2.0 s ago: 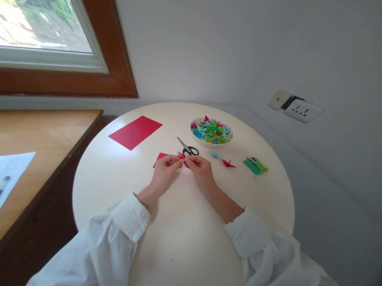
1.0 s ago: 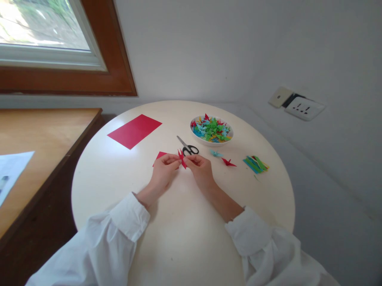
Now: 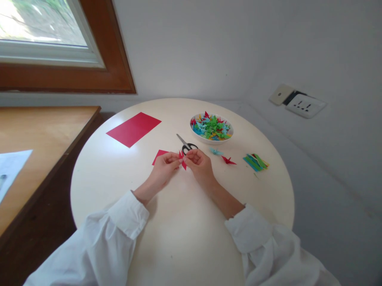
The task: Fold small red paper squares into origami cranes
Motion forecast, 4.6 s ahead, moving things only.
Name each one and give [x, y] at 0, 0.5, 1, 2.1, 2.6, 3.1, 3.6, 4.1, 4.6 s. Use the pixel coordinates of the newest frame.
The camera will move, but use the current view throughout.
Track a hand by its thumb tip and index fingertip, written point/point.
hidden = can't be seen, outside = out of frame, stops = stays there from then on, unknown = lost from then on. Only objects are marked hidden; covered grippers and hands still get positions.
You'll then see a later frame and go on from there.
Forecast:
right hand: [183, 159]/[187, 155] [184, 160]/[181, 160] [185, 160]/[184, 156] [183, 161]/[183, 158] [182, 160]/[182, 158] [182, 160]/[183, 160] [182, 161]/[184, 160] [181, 162]/[184, 161] [180, 163]/[181, 165]

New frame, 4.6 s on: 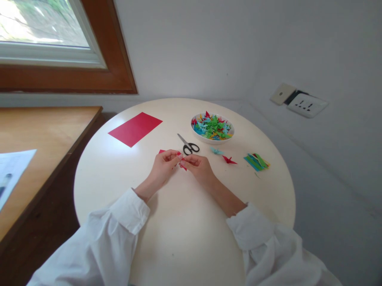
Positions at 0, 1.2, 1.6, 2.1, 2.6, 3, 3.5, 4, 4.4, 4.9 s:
right hand: [180, 163]/[181, 164] [185, 158]/[182, 155] [184, 158]/[182, 157] [183, 158]/[181, 158] [182, 159]/[182, 159] [182, 161]/[184, 158] [181, 161]/[185, 158] [183, 157]/[184, 164] [183, 158]/[186, 167] [185, 156]/[189, 167]

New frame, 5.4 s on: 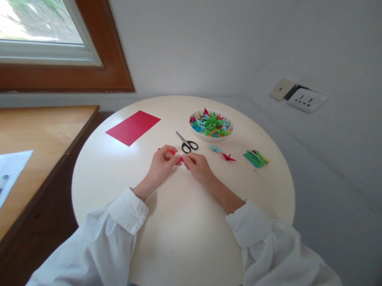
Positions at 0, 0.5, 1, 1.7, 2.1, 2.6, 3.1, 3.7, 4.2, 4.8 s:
red origami crane: [180, 160] [180, 158] [181, 153] [181, 153] [181, 152] [182, 154] [181, 152] [182, 155] [179, 199] outside
left hand: [183, 155]/[178, 154] [182, 153]/[178, 154] [186, 157]/[184, 155] [184, 155]/[181, 155] [185, 157]/[177, 154] [185, 158]/[184, 152] [184, 155]/[182, 154] [187, 158]/[184, 158] [183, 196]/[179, 199] unknown
right hand: [184, 155]/[189, 167] [181, 161]/[179, 158] [184, 156]/[184, 155] [183, 155]/[183, 154] [185, 155]/[182, 155] [187, 156]/[184, 158] [184, 155]/[185, 157] [186, 159]/[186, 163] [181, 200]/[183, 202] outside

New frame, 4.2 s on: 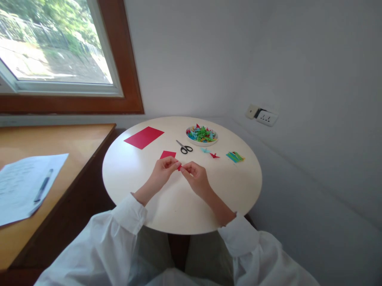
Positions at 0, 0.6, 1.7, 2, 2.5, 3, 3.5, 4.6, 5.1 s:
red origami crane: [180, 168] [179, 194] [179, 211] [179, 209] [181, 209] [182, 205] [182, 206] [183, 208] [187, 184]
left hand: [182, 163]/[180, 168] [183, 200]/[180, 198] [182, 214]/[181, 217] [183, 210]/[183, 216] [189, 216]/[187, 211] [189, 214]/[184, 209] [189, 216]/[184, 207] [189, 215]/[183, 215] [190, 190]/[188, 182]
right hand: [181, 169]/[182, 172] [186, 196]/[186, 201] [192, 216]/[181, 212] [189, 215]/[187, 217] [192, 213]/[184, 220] [191, 209]/[188, 215] [195, 214]/[186, 220] [193, 214]/[189, 220] [191, 193]/[188, 190]

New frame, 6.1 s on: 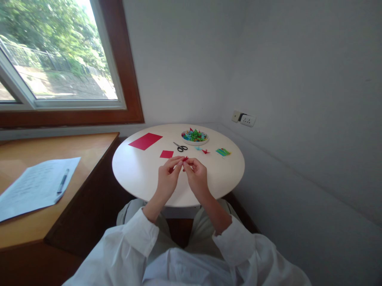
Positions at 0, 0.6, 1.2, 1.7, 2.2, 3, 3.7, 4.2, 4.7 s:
red origami crane: [184, 160] [182, 160] [180, 160] [181, 162] [196, 151] stops
small red paper square: [167, 154] [167, 154] [167, 154] [167, 154] [167, 154] [167, 154] [167, 155] [174, 156] [176, 155]
left hand: [184, 162]/[186, 158] [182, 158]/[184, 160] [178, 157]/[179, 159] [178, 161]/[179, 161] [168, 163]/[168, 163] [162, 167]/[162, 167] [173, 160]/[168, 154] [169, 160]/[174, 156] [175, 161]/[176, 161]
right hand: [183, 163]/[184, 164] [186, 160]/[187, 165] [184, 160]/[185, 166] [184, 162]/[186, 168] [195, 151]/[197, 157] [202, 151]/[205, 154] [197, 146]/[197, 153] [180, 161]/[175, 153] [180, 162]/[176, 161]

